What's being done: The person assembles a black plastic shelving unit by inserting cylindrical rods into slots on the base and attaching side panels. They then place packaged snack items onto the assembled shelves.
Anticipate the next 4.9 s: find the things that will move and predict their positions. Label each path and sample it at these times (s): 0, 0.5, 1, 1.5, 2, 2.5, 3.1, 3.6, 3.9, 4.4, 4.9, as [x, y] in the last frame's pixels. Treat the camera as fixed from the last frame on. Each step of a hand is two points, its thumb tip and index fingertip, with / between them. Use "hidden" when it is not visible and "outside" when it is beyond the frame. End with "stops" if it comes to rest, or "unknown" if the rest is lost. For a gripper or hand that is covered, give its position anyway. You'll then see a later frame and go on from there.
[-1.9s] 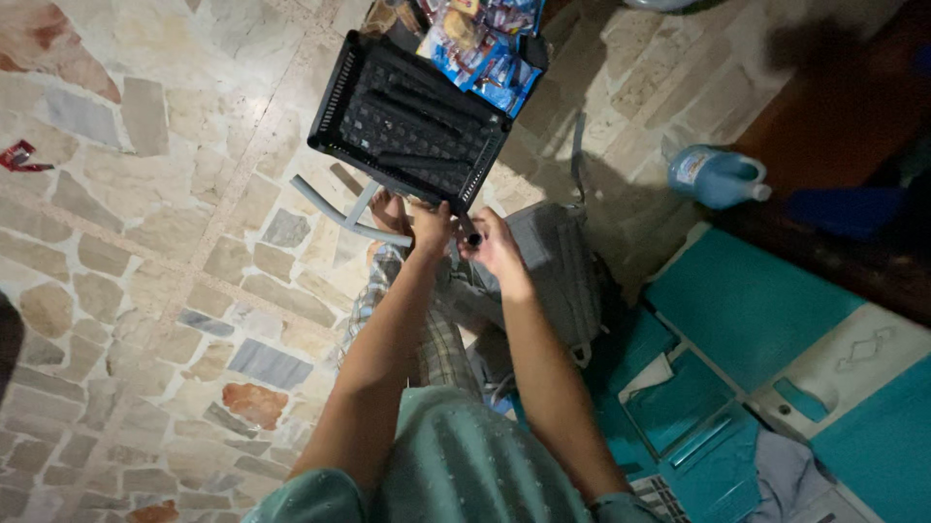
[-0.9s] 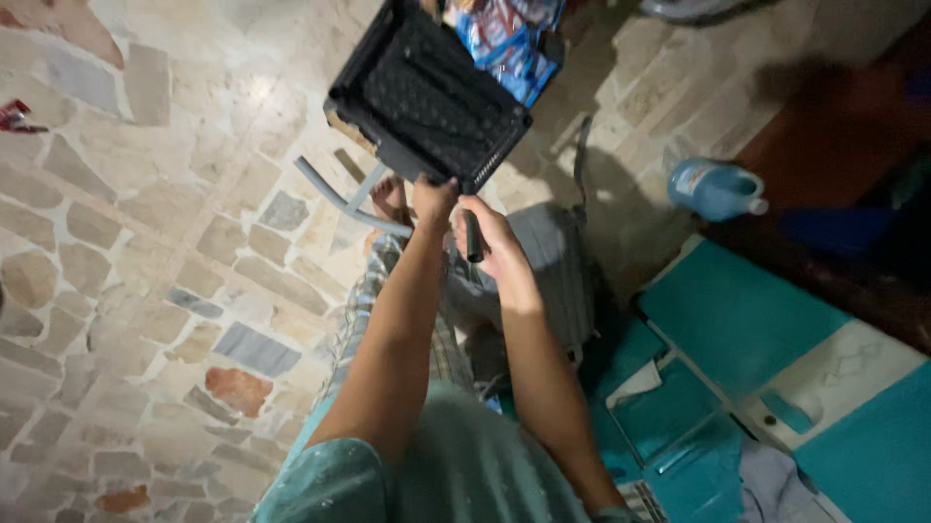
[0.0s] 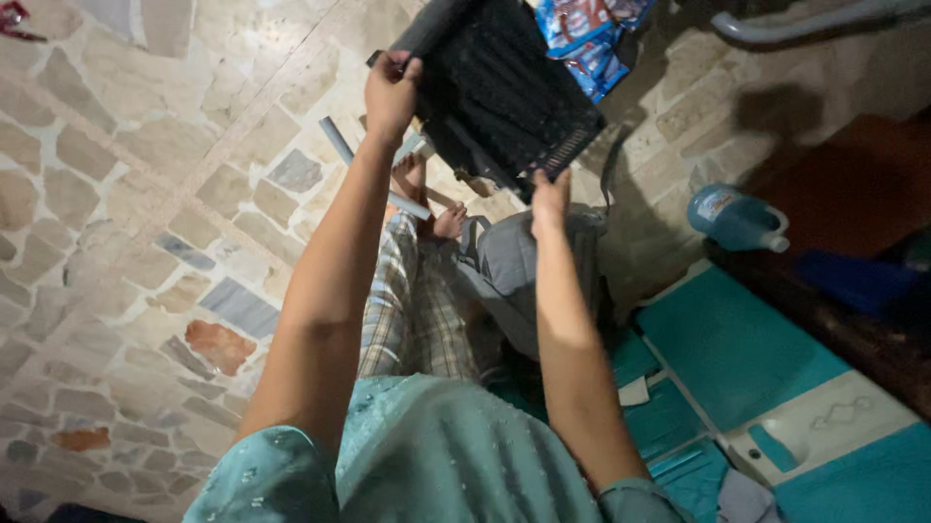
black plastic shelf basket: [498, 90] [532, 121] [493, 62] [478, 110] [689, 174] [724, 171] [732, 163] [816, 174] [836, 142] [918, 157] [918, 157]
left hand: [416, 63]/[408, 59] [443, 123]/[450, 92] [454, 126]/[456, 85] [445, 123]/[434, 96] [495, 81]/[507, 97] [497, 129]/[504, 112] [485, 111]/[495, 91] [481, 105]/[489, 79] [474, 108]/[485, 87] [479, 115]/[490, 101] [483, 112]/[496, 100]
right hand: [536, 167]/[558, 155] [609, 205]/[614, 179] [640, 168]/[638, 153] [603, 206]/[616, 174] [623, 244]/[649, 227] [577, 228]/[584, 231] [568, 215]/[569, 206] [613, 203]/[618, 198] [627, 165]/[621, 163] [548, 152]/[570, 133] [544, 168]/[561, 154]

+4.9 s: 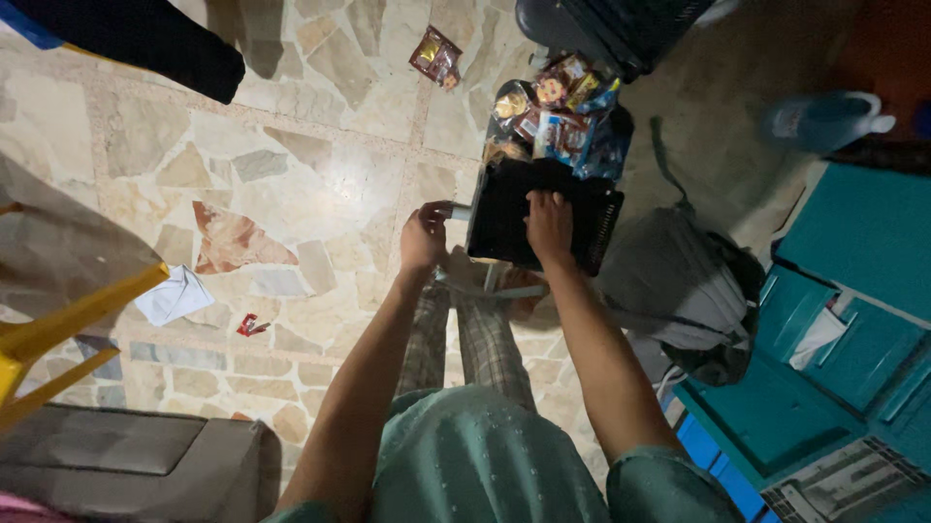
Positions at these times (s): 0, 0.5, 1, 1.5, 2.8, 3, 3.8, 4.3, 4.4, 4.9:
black plastic shelf basket: [544, 216] [544, 216] [486, 179] [535, 171] [532, 175] [532, 176] [525, 178] [529, 172] [531, 172] [517, 178]
black cylindrical rod: hidden [516, 172] [445, 215] [413, 241] [288, 311] [249, 325] [205, 324] [342, 265] [357, 259] [410, 236]
left hand: [439, 219]/[443, 205] [437, 214]/[438, 208] [449, 216]/[449, 210] [477, 222]/[473, 210] [483, 209]/[471, 187] [482, 214]/[473, 193] [492, 216]/[487, 212] [481, 202]/[479, 194] [479, 200]/[479, 194] [475, 210]/[470, 220]
right hand: [525, 219]/[530, 201] [526, 172]/[536, 159] [513, 174]/[525, 162] [495, 188]/[506, 178] [477, 213]/[477, 201] [465, 218]/[467, 206] [451, 223]/[465, 198] [455, 212]/[461, 215] [449, 220]/[454, 222] [496, 171]/[497, 166]

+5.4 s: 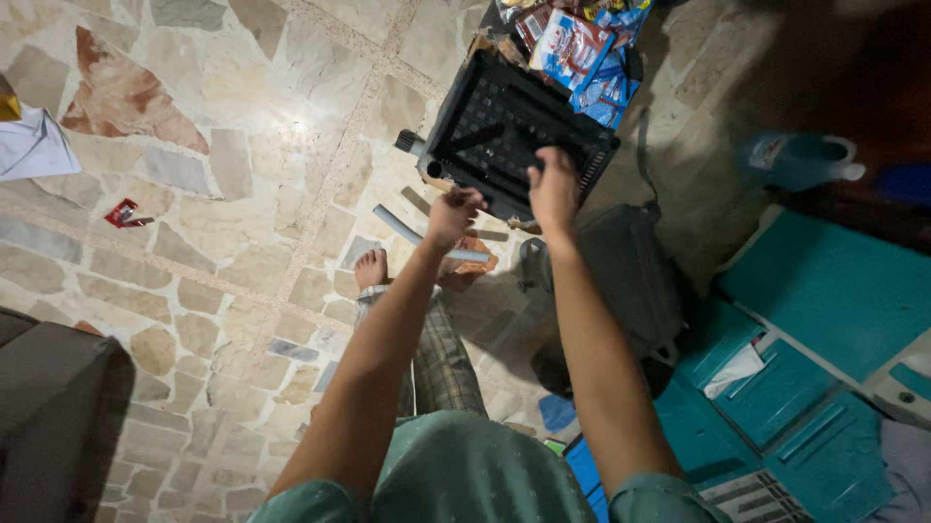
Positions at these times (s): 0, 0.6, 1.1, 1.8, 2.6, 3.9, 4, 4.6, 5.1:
black plastic shelf basket: [521, 139] [507, 146] [492, 146] [492, 153] [486, 147] [538, 146] [539, 140] [531, 136] [525, 139]
black cylindrical rod: [509, 177] [596, 235] [556, 254] [546, 245] hidden [606, 234] stops
black cylindrical rod: hidden hidden hidden hidden hidden [554, 49] [555, 28] [535, 7] outside
left hand: [478, 194]/[480, 197] [525, 230]/[529, 229] [526, 225]/[523, 229] [521, 227]/[518, 225] [518, 220]/[522, 224] [482, 113]/[479, 72] [482, 109]/[481, 66] [476, 117]/[481, 72] [470, 116]/[466, 90]
right hand: [531, 170]/[542, 154] [599, 236]/[617, 223] [551, 267]/[559, 253] [544, 248]/[557, 246] [539, 231]/[552, 229] [553, 73]/[597, 59] [551, 67]/[593, 50] [545, 63]/[587, 49] [497, 59]/[515, 41]

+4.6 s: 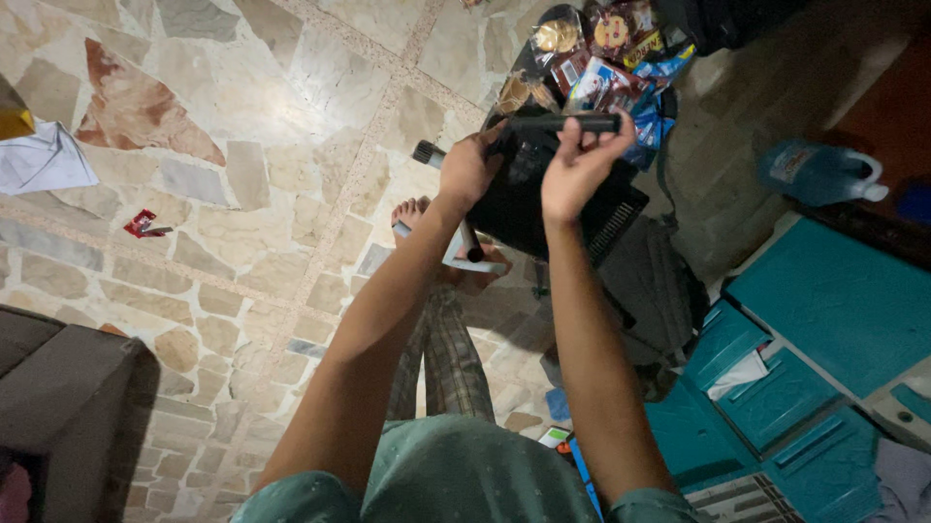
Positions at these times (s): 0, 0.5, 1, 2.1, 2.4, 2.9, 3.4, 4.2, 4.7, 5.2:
black plastic shelf basket: [553, 189] [547, 190] [543, 187] [540, 199] [540, 199] [517, 197] [501, 198] [502, 199] [508, 193] [510, 189]
black cylindrical rod: [564, 123] [517, 137] [492, 139] [572, 232] stops
black cylindrical rod: hidden hidden hidden [607, 215] [607, 215] [577, 233] [657, 254] [629, 248] [621, 214] [623, 203]
left hand: [497, 161]/[505, 116] [492, 159]/[488, 131] [484, 158]/[481, 137] [486, 173]/[480, 155] [536, 265]/[541, 258] [520, 271]/[520, 247] [530, 247]/[550, 217] [527, 251]/[551, 215] [527, 261]/[552, 218] [534, 240]/[559, 207]
right hand: [572, 122]/[618, 110] [522, 125]/[542, 111] [503, 136]/[513, 118] [614, 224]/[620, 206] [559, 183]/[561, 186] [543, 200]/[558, 194] [629, 228]/[642, 220] [612, 236]/[620, 229] [610, 219]/[617, 213] [619, 254]/[642, 242]

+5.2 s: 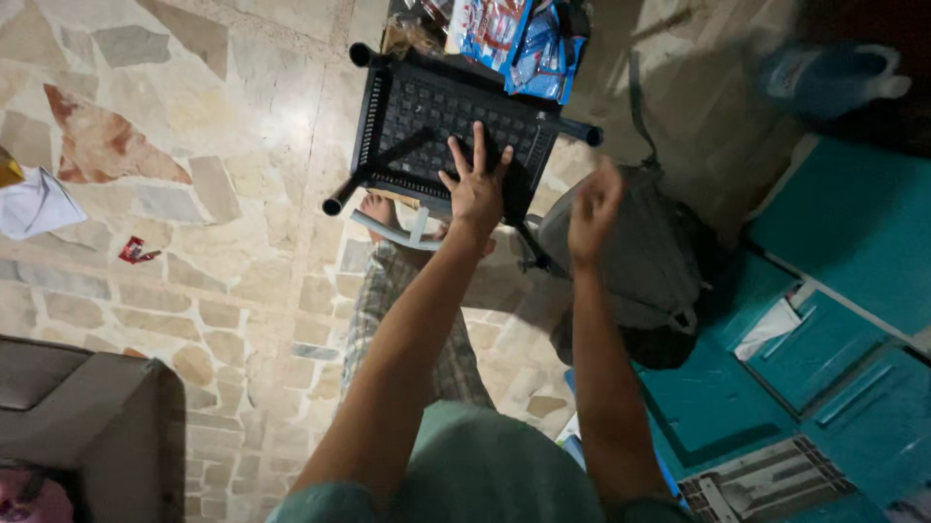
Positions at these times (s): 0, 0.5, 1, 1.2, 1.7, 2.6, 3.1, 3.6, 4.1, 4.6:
black plastic shelf basket: [454, 139] [452, 140] [449, 136] [450, 138] [461, 134] [489, 142] [493, 152] [492, 160] [463, 92] [463, 92]
black cylindrical rod: [343, 195] [343, 195] [343, 195] [343, 195] [343, 195] [343, 195] [402, 227] [405, 210] [344, 116] [344, 116]
black cylindrical rod: [531, 245] [531, 245] [531, 245] [531, 245] [544, 248] [567, 242] [580, 272] stops
black cylindrical rod: [572, 128] [564, 128] [586, 145] stops
left hand: [491, 189]/[509, 148] [492, 189]/[505, 150] [493, 193]/[504, 160] [484, 251]/[489, 198] [483, 217]/[492, 203] [391, 157]/[392, 146] [405, 165]/[399, 155] [403, 171]/[397, 160] [377, 81]/[380, 65] outside
right hand: [579, 184]/[600, 166] [604, 100]/[577, 138] [596, 175]/[616, 151] [519, 250]/[543, 220] [538, 214]/[531, 237] [563, 212]/[558, 222] [398, 231]/[414, 195] [423, 219]/[423, 191] [465, 153]/[468, 132] outside

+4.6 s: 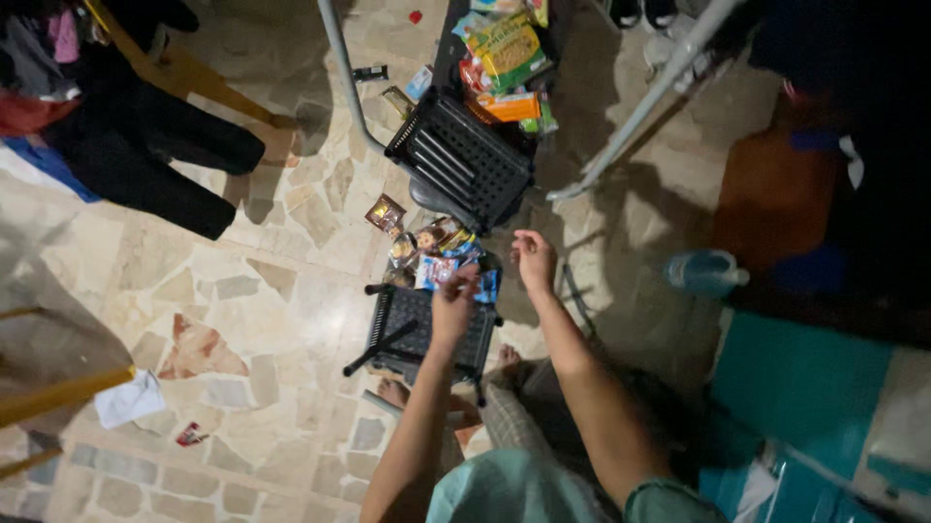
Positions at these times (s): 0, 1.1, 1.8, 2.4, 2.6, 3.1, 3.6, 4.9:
black plastic shelf basket: [460, 163] [476, 156] [511, 274] [493, 362] [501, 363] [511, 364] [509, 363] [499, 357]
left hand: [472, 279]/[474, 273] [500, 270]/[499, 260] [394, 292]/[396, 284] [436, 300]/[433, 285] [443, 306]/[437, 289] [447, 310]/[444, 289] [439, 311]/[437, 290] [426, 330]/[421, 319]
right hand: [520, 233]/[515, 231] [521, 200]/[527, 200] [585, 308]/[587, 302] [565, 381]/[566, 379] [572, 383]/[575, 381] [573, 386]/[580, 390] [572, 381]/[578, 387] [464, 309]/[464, 288]

